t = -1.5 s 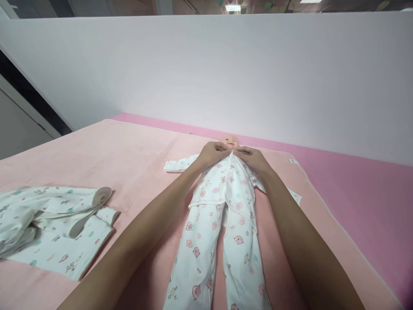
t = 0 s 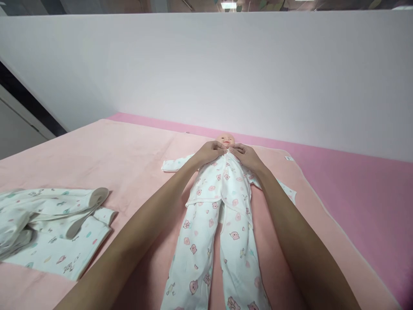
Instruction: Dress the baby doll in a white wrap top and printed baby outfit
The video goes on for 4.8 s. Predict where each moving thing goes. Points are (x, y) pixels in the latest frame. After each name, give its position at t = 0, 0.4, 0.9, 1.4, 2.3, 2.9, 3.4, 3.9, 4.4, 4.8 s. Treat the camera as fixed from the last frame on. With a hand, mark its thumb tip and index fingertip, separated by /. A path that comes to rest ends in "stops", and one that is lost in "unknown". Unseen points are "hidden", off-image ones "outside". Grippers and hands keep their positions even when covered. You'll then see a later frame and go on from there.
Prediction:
white baby top with pink print: (222, 177) (222, 178) (222, 178) (222, 177) (223, 180) (221, 186) stops
white baby pants with pink print: (216, 245) (216, 245) (216, 245) (216, 245) (216, 245) (216, 245) (214, 248) (217, 248) (217, 261) (217, 257)
left hand: (227, 151)/(226, 150) (226, 151)/(227, 151) (226, 151)/(226, 151) (223, 149)/(217, 150) (211, 196)/(219, 179) (168, 295)/(162, 272) outside outside outside (171, 224)/(170, 213)
right hand: (229, 148)/(228, 147) (229, 150)/(227, 147) (227, 153)/(228, 148) (233, 149)/(234, 147) (231, 220)/(228, 192) outside outside outside outside (300, 260)/(294, 249)

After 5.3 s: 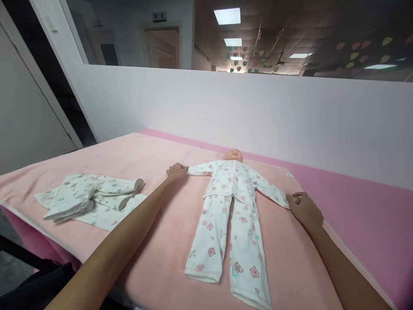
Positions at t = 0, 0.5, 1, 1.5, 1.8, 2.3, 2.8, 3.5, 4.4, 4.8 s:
left hand: (187, 166)/(185, 170) (183, 163)/(181, 165) (197, 176)/(197, 171) (203, 197)/(199, 206) (202, 200)/(198, 209) (231, 171)/(228, 177) (239, 177)/(228, 178) (238, 177)/(227, 178) (239, 173)/(227, 178) (235, 166)/(231, 169)
right hand: (287, 194)/(292, 196) (292, 192)/(296, 193) (273, 198)/(274, 194) (252, 216)/(253, 221) (256, 218)/(262, 229) (244, 178)/(245, 180) (235, 178)/(237, 181) (236, 177)/(237, 180) (239, 178)/(238, 180) (236, 167)/(239, 170)

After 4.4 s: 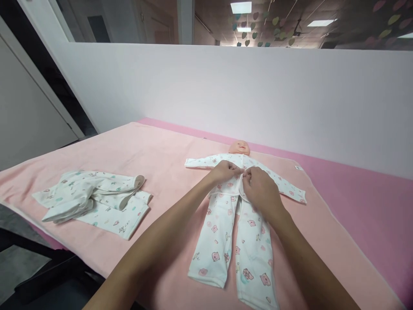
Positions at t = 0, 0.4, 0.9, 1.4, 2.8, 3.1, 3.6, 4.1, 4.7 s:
left hand: (247, 171)/(234, 176) (243, 162)/(239, 166) (243, 159)/(234, 163) (242, 159)/(239, 164) (242, 158)/(238, 161) (242, 161)/(235, 163) (241, 160)/(234, 162) (242, 160)/(238, 163) (241, 154)/(236, 157)
right hand: (247, 176)/(245, 178) (243, 162)/(247, 165) (245, 164)/(247, 167) (245, 162)/(247, 165) (247, 163)/(246, 165) (245, 164)/(245, 166) (244, 164)/(245, 168) (247, 163)/(245, 165) (244, 155)/(243, 158)

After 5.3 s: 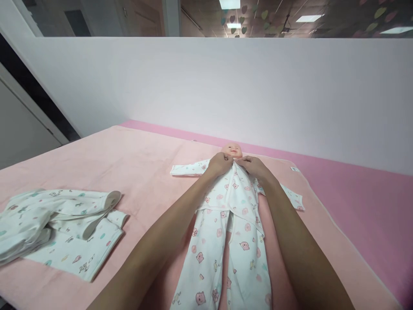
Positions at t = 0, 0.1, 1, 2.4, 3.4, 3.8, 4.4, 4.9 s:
white baby pants with pink print: (226, 257) (226, 257) (226, 257) (225, 257) (224, 277) (223, 288) (224, 285) (224, 298)
left hand: (232, 159)/(225, 162) (232, 159)/(225, 162) (229, 203)/(220, 189) (224, 200)/(214, 186) (215, 258)/(204, 227) (214, 300)/(203, 248) outside/(206, 244) outside/(204, 266)
right hand: (235, 160)/(237, 164) (236, 160)/(238, 163) (242, 206)/(244, 196) (241, 200)/(253, 197) (239, 280)/(250, 233) (236, 298)/(246, 246) outside/(243, 233) outside/(246, 262)

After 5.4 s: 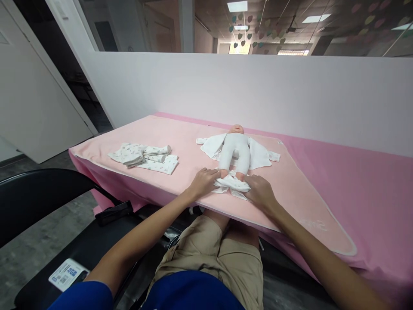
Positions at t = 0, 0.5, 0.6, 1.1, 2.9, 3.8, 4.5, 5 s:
white baby pants with pink print: (231, 185) (229, 203) (231, 210) (257, 151) (163, 135) stops
left hand: (222, 182)/(220, 178) (223, 202)/(217, 194) (225, 207)/(217, 190) (249, 103)/(239, 107) (174, 118)/(165, 121) (219, 140)/(220, 138) (214, 137)/(216, 138) (212, 134)/(216, 139)
right hand: (238, 185)/(241, 182) (238, 199)/(245, 203) (241, 200)/(251, 197) (293, 101)/(295, 106) (267, 135)/(263, 141) (224, 141)/(224, 139) (234, 134)/(237, 132) (236, 133)/(240, 132)

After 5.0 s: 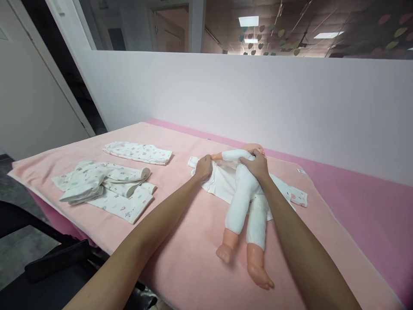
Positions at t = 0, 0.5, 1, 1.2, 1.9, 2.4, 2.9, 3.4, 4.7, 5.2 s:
baby doll with white cloth body: (250, 181) (242, 179) (245, 180) (243, 180) (241, 179) (236, 178) (232, 176) (236, 176) outside outside
white baby top with pink print: (241, 185) (245, 184) (246, 185) (246, 186) (246, 186) (242, 186) (242, 186) (252, 188) stops
right hand: (241, 158)/(246, 156) (224, 163)/(229, 156) (263, 173)/(260, 168) (262, 177)/(261, 170) (266, 179)/(261, 167) (277, 181)/(268, 172) (275, 181)/(268, 176) (286, 180)/(280, 169) unknown

